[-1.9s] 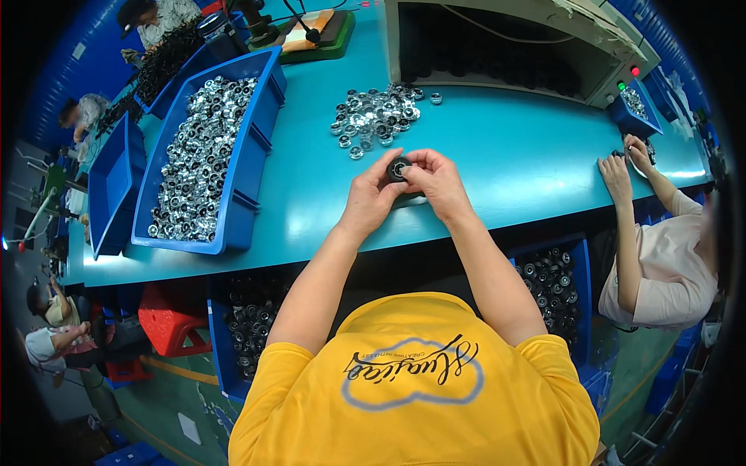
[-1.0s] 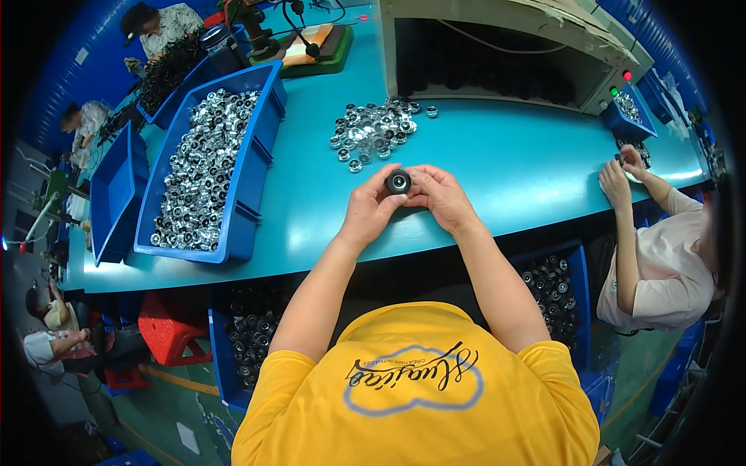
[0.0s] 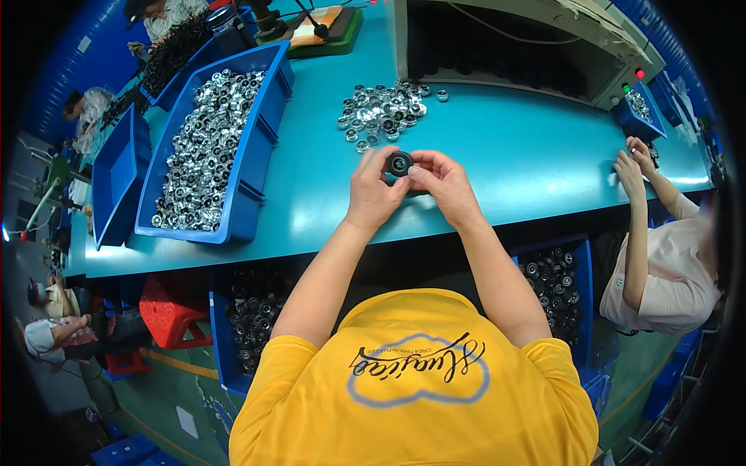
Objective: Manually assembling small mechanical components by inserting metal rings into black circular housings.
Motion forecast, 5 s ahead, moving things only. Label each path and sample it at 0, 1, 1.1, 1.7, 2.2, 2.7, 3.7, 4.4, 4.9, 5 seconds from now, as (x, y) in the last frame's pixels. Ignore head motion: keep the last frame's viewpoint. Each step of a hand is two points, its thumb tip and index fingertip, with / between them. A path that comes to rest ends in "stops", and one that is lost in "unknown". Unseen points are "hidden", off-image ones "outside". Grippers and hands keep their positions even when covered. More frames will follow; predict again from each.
black circular rubber housing: hidden hidden hidden hidden (407, 145) (396, 148) (402, 152) (390, 148) stops
shiny metal ring: (442, 96) (442, 96) (442, 96) (442, 96) (442, 96) (442, 96) (442, 96) (443, 105) (399, 148) (396, 150)
left hand: (408, 179)/(398, 153) (282, 295)/(276, 284) (321, 258)/(318, 249) (389, 171)/(389, 166) (402, 158)/(401, 146) (391, 159)/(391, 158) (402, 164)/(402, 164) (381, 148)/(390, 153) stops
right hand: (412, 170)/(407, 158) (441, 104)/(443, 92) (441, 104)/(443, 94) (440, 70)/(444, 66) (407, 149)/(409, 158) (398, 157)/(400, 163) (402, 158)/(405, 162) (441, 110)/(440, 99) (395, 163)/(401, 151) (398, 165)/(402, 153)

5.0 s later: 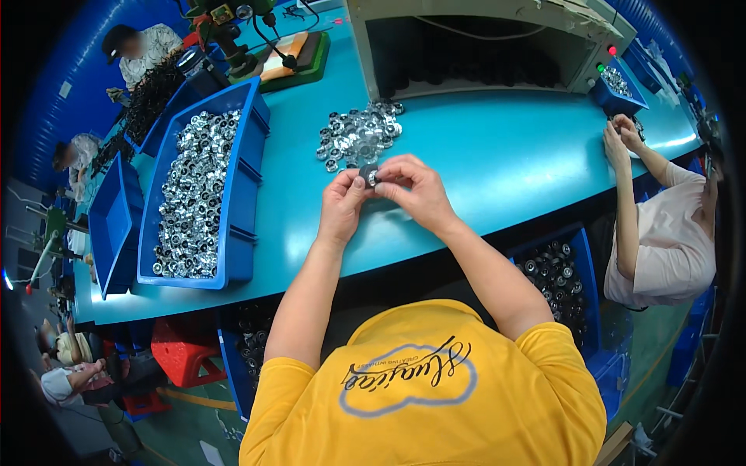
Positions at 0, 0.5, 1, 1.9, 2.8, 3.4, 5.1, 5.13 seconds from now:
left hand: (358, 177)/(367, 175) (365, 177)/(375, 178) (375, 183)/(375, 173) (372, 182)/(376, 173) (371, 185)/(370, 170) (372, 186)/(372, 165) (383, 197)/(379, 168) (383, 197)/(380, 169)
right hand: (378, 191)/(381, 178) (386, 186)/(386, 176) (385, 183)/(385, 166) (381, 186)/(382, 174) (378, 184)/(383, 176) (380, 182)/(383, 178) (385, 176)/(383, 174) (384, 177)/(383, 175)

